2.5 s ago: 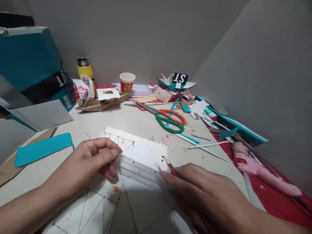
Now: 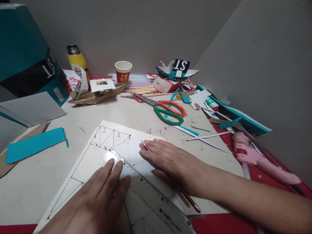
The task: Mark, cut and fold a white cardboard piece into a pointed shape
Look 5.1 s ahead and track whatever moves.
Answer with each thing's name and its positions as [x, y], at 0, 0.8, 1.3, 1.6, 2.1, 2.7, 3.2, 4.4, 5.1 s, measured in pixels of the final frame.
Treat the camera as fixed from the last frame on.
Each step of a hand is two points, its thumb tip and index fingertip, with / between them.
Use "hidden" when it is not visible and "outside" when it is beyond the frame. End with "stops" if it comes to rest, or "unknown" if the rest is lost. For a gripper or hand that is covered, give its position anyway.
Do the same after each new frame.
left hand: [118, 220]/[128, 180] [110, 218]/[129, 182] [112, 211]/[131, 180] [112, 210]/[132, 179] [106, 206]/[129, 181] [117, 221]/[130, 183] [118, 223]/[131, 182] [120, 226]/[131, 181] [109, 195]/[128, 178]

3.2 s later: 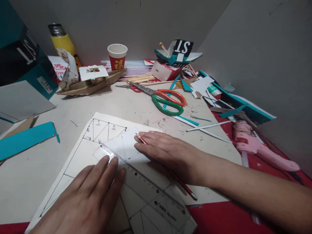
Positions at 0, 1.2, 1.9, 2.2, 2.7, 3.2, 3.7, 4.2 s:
clear plastic ruler: [142, 189] [143, 188] [140, 183] [140, 183] [141, 183] [142, 186] [141, 183] [142, 181]
red and black pencil: [170, 172] [170, 171] [169, 172] [169, 172] [170, 172] [177, 168] [157, 135] [140, 136]
left hand: [114, 215]/[126, 176] [116, 218]/[126, 175] [104, 190]/[123, 172] [105, 189]/[122, 173] [105, 197]/[124, 173] [112, 210]/[123, 172] [105, 193]/[123, 172] [111, 190]/[126, 174]
right hand: [153, 159]/[136, 149] [154, 158]/[135, 148] [150, 160]/[135, 149] [151, 159]/[134, 148] [153, 158]/[134, 148] [157, 161]/[136, 144] [123, 146]/[116, 145] [111, 144]/[107, 148]

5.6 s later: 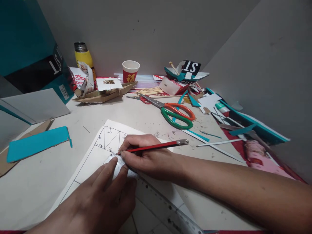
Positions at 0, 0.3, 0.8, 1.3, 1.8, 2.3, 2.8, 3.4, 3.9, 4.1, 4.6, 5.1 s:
clear plastic ruler: [153, 198] [153, 198] [153, 199] [153, 199] [153, 199] [153, 199] [153, 199] [144, 188] [156, 210] [154, 211] [154, 205] [193, 186]
red and black pencil: [152, 148] [154, 146] [157, 146] [163, 150] [172, 156] [183, 164] [192, 169] [171, 183] [195, 219] outside outside outside
white cardboard piece with pencil lines: [156, 193] [156, 193] [156, 193] [156, 193] [156, 193] [156, 193] [156, 193] [156, 193] [156, 193] [156, 193] outside outside
left hand: [123, 205]/[135, 184] [127, 215]/[134, 187] [132, 226]/[133, 189] [125, 205]/[134, 184] [125, 209]/[134, 182] [125, 209]/[133, 183] [130, 216]/[134, 182] outside/[135, 198] [120, 207]/[127, 197] [112, 157]/[112, 154] [120, 169]/[121, 170] [134, 209]/[132, 178]
right hand: [126, 156]/[122, 160] [127, 156]/[127, 161] [131, 157]/[132, 164] [137, 162]/[139, 168] [138, 168]/[143, 174] [146, 171]/[146, 178] [147, 171]/[148, 179] [170, 224]/[153, 195] [195, 229]/[163, 198] outside/[174, 225] outside/[169, 217] [216, 212]/[210, 201]

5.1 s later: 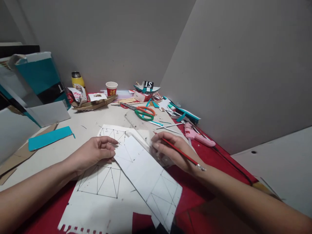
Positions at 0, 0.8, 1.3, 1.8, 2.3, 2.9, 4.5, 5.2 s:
clear plastic ruler: [145, 138] [133, 126] [135, 124] [135, 123] [133, 123] [155, 138] [147, 159] [148, 162]
red and black pencil: [179, 151] [157, 133] [156, 121] [156, 120] [154, 127] [184, 150] [163, 131] [149, 124]
white cardboard piece with pencil lines: [147, 177] [126, 162] [144, 157] [144, 157] [139, 156] [148, 160] [147, 148] [147, 148]
paper sheet with triangle diagram: [105, 169] [105, 169] [101, 155] [95, 152] [86, 150] stops
left hand: [118, 152]/[117, 144] [114, 139]/[114, 135] [121, 179]/[126, 154] [102, 150]/[96, 151] [119, 174]/[129, 151] [136, 186]/[145, 154] [130, 166]/[134, 154] [134, 176]/[134, 155]
right hand: [153, 144]/[153, 143] [134, 129]/[137, 130] [139, 123]/[141, 124] [139, 123]/[139, 123] [138, 127]/[138, 127] [163, 144]/[158, 135] [151, 132]/[141, 127] [132, 127]/[130, 129]

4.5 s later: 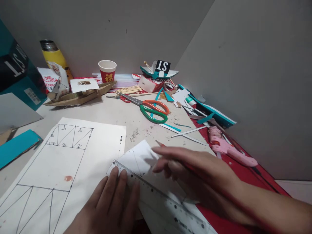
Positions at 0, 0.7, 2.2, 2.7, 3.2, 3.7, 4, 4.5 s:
red and black pencil: [210, 182] [166, 142] [162, 144] [164, 151] [161, 158] [160, 159] [159, 150] [159, 146]
left hand: [130, 209]/[136, 187] [136, 228]/[136, 189] [138, 233]/[139, 189] [127, 209]/[138, 187] [127, 209]/[139, 186] [127, 212]/[137, 187] [139, 230]/[138, 189] outside/[138, 191]
right hand: [174, 167]/[154, 154] [136, 147]/[131, 147] [135, 149]/[128, 151] [133, 158]/[130, 158] [131, 163]/[124, 163] [130, 164]/[122, 164] [131, 158]/[125, 157] [133, 154]/[128, 153]

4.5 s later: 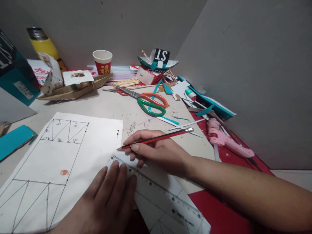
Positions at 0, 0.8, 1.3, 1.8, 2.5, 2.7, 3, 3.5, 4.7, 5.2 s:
red and black pencil: [155, 139] [155, 138] [155, 134] [156, 135] [156, 136] [157, 140] [157, 150] [155, 151] [155, 150] [157, 148]
left hand: [137, 228]/[134, 183] [135, 225]/[133, 183] [138, 227]/[134, 183] [131, 209]/[135, 182] [126, 203]/[135, 181] [126, 202]/[135, 181] [129, 208]/[135, 181] [138, 224]/[135, 179] [139, 226]/[135, 180] [140, 228]/[137, 180]
right hand: [128, 147]/[124, 147] [129, 148]/[127, 148] [132, 141]/[128, 144] [130, 146]/[128, 146] [131, 145]/[130, 146] [130, 148]/[126, 149] [129, 155]/[122, 155] [128, 156]/[119, 157] [131, 157]/[124, 161] [133, 157]/[126, 161]

